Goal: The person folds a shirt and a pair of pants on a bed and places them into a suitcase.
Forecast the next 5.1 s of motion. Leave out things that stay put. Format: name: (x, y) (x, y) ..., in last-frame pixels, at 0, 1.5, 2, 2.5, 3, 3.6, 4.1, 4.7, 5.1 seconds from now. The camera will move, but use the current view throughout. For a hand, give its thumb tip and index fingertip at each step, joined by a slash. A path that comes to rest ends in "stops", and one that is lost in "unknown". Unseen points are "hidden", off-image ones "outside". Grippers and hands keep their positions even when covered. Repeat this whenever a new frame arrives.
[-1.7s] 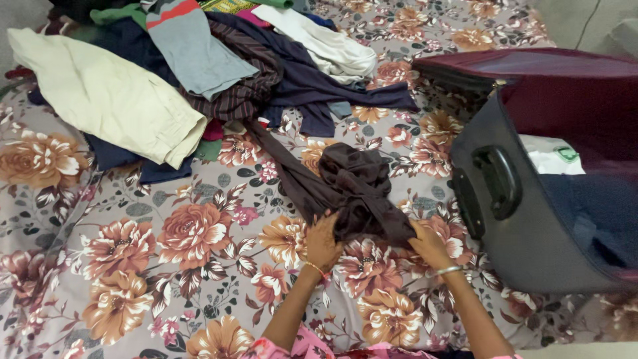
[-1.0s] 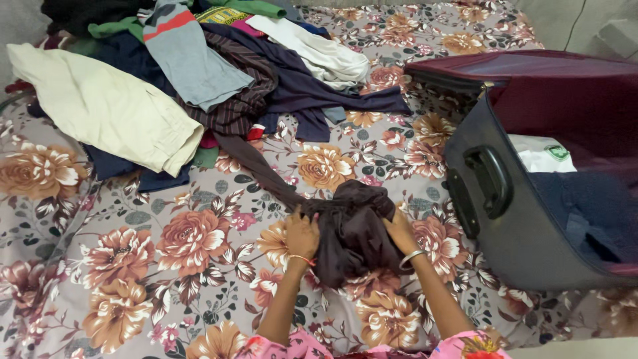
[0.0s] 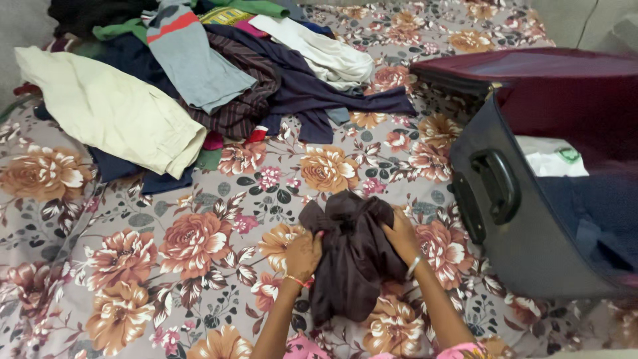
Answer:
dark brown drawstring pants: (351, 251) (345, 182) (358, 183) (357, 185) (336, 189) (340, 187) (336, 183) (350, 173) (341, 191)
left hand: (321, 236)/(313, 240) (323, 249)/(330, 244) (279, 229)/(283, 224) (301, 243)/(312, 237) (295, 236)/(290, 234) (292, 252)/(288, 243) (313, 180)/(307, 163) (296, 154)/(295, 157) (302, 147)/(300, 150)
right hand: (383, 224)/(386, 208) (368, 234)/(373, 231) (409, 209)/(410, 202) (332, 244)/(339, 232) (345, 231)/(336, 232) (349, 243)/(355, 230) (336, 193)/(339, 178) (309, 159)/(310, 150) (316, 179)/(312, 162)

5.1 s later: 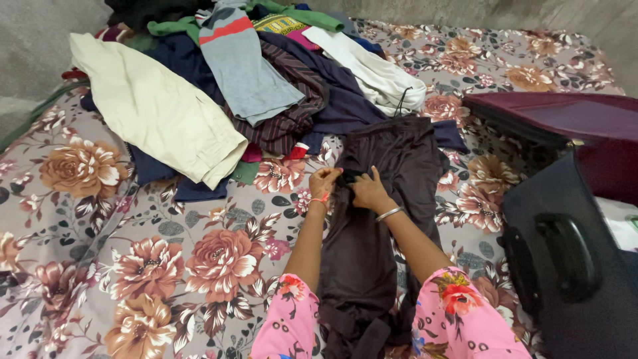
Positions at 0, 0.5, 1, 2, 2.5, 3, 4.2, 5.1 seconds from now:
dark brown drawstring pants: (377, 221) (373, 224) (386, 212) (377, 211) (367, 174) (371, 176) (385, 191) (390, 188)
left hand: (341, 168)/(338, 171) (330, 182)/(325, 173) (362, 167)/(350, 171) (357, 150)/(346, 151) (347, 139)/(334, 116) (356, 202)/(341, 178) (422, 293)/(425, 299) (474, 327)/(471, 332)
right hand: (352, 204)/(349, 184) (353, 214)/(357, 195) (402, 178)/(416, 160) (407, 138)/(422, 136) (371, 135)/(386, 120) (381, 189)/(394, 164) (486, 290)/(475, 277) (497, 346)/(507, 345)

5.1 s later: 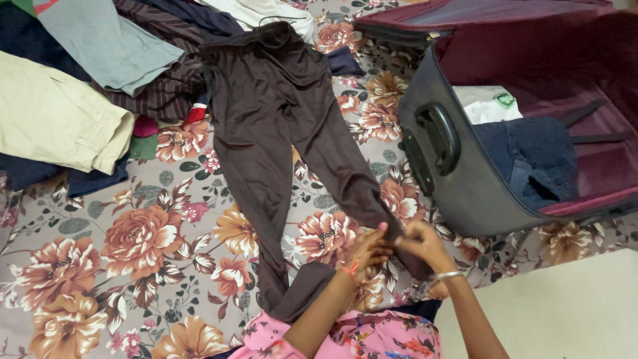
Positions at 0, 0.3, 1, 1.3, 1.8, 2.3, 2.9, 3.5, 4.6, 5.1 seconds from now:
dark brown drawstring pants: (289, 130) (287, 127) (286, 116) (286, 114) (288, 114) (286, 117) (287, 127) (275, 128) stops
left hand: (379, 228)/(380, 234) (385, 238)/(390, 240) (405, 251)/(392, 254) (394, 251)/(388, 255) (417, 265)/(430, 267) (439, 317)/(439, 308) (289, 268)/(264, 255) (269, 266)/(276, 255) (264, 310)/(265, 317) (247, 320)/(244, 301)
right hand: (401, 238)/(408, 235) (409, 218)/(406, 219) (414, 239)/(425, 234) (434, 233)/(434, 229) (466, 264)/(461, 252) (455, 246)/(462, 240) (314, 278)/(306, 250) (315, 279)/(302, 257) (305, 341)/(303, 320) (321, 331)/(304, 295)

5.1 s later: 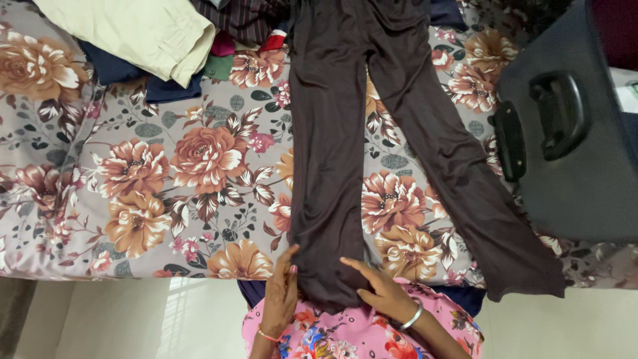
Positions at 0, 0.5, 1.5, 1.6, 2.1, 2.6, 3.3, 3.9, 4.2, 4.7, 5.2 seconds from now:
dark brown drawstring pants: (354, 80) (351, 75) (353, 79) (355, 82) (359, 84) (382, 87) (397, 114) (377, 89) (374, 80) (385, 74) (399, 112)
left hand: (293, 265)/(294, 248) (295, 278)/(301, 268) (305, 137)/(288, 130) (310, 132)/(290, 123) (300, 114)/(284, 106) (333, 115)/(321, 108) (392, 110)/(391, 100) (357, 92)/(347, 77) (357, 88)/(348, 75) (362, 86)/(347, 72) (391, 143)/(369, 122)
right hand: (360, 293)/(349, 256) (371, 267)/(363, 265) (300, 115)/(308, 104) (298, 102)/(308, 91) (282, 66)/(305, 41) (320, 42)/(319, 29) (394, 75)/(400, 68) (371, 30)/outside (354, 16)/outside (368, 90)/(380, 63) (395, 152)/(418, 131)

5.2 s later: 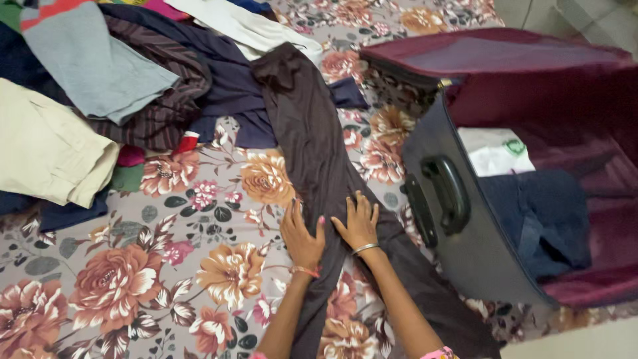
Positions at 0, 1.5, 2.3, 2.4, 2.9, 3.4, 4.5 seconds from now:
dark brown drawstring pants: (327, 184) (335, 175) (342, 180) (341, 175) (341, 174) (350, 192) (336, 169)
left hand: (321, 218)/(296, 201) (428, 342)/(425, 322) (425, 264)/(436, 257) (421, 252)/(427, 250) (423, 266)/(431, 247) outside/(452, 323) (404, 291)/(380, 260)
right hand: (333, 219)/(350, 196) (420, 285)/(424, 271) (448, 347)/(474, 337) (452, 349)/(464, 339) (485, 346)/(518, 334) outside/(489, 354) (411, 265)/(430, 254)

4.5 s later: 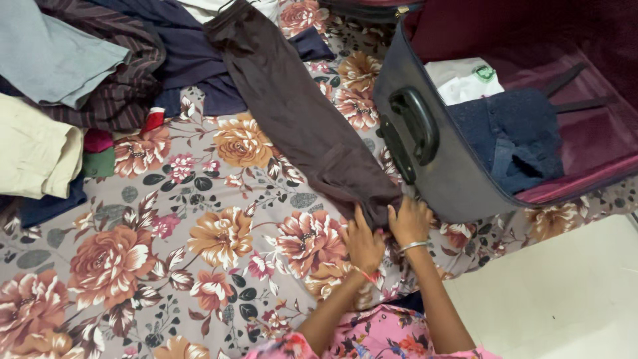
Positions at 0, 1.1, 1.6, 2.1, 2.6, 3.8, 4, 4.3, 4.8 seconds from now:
dark brown drawstring pants: (304, 125) (275, 170) (274, 171) (277, 167) (278, 150) (278, 157) (273, 159) (277, 151) (278, 157)
left hand: (383, 231)/(356, 204) (268, 243)/(258, 242) (258, 237)/(247, 236) (263, 235)/(249, 228) (255, 169)/(239, 167) (275, 266)/(259, 244) (289, 226)/(280, 202) (284, 189)/(267, 167) (261, 228)/(277, 206)
right hand: (390, 207)/(407, 195) (294, 216)/(297, 210) (277, 203)/(283, 205) (284, 221)/(284, 207) (303, 153)/(317, 146) (339, 262)/(343, 238) (301, 227)/(301, 197) (291, 186)/(291, 159) (330, 208)/(304, 201)

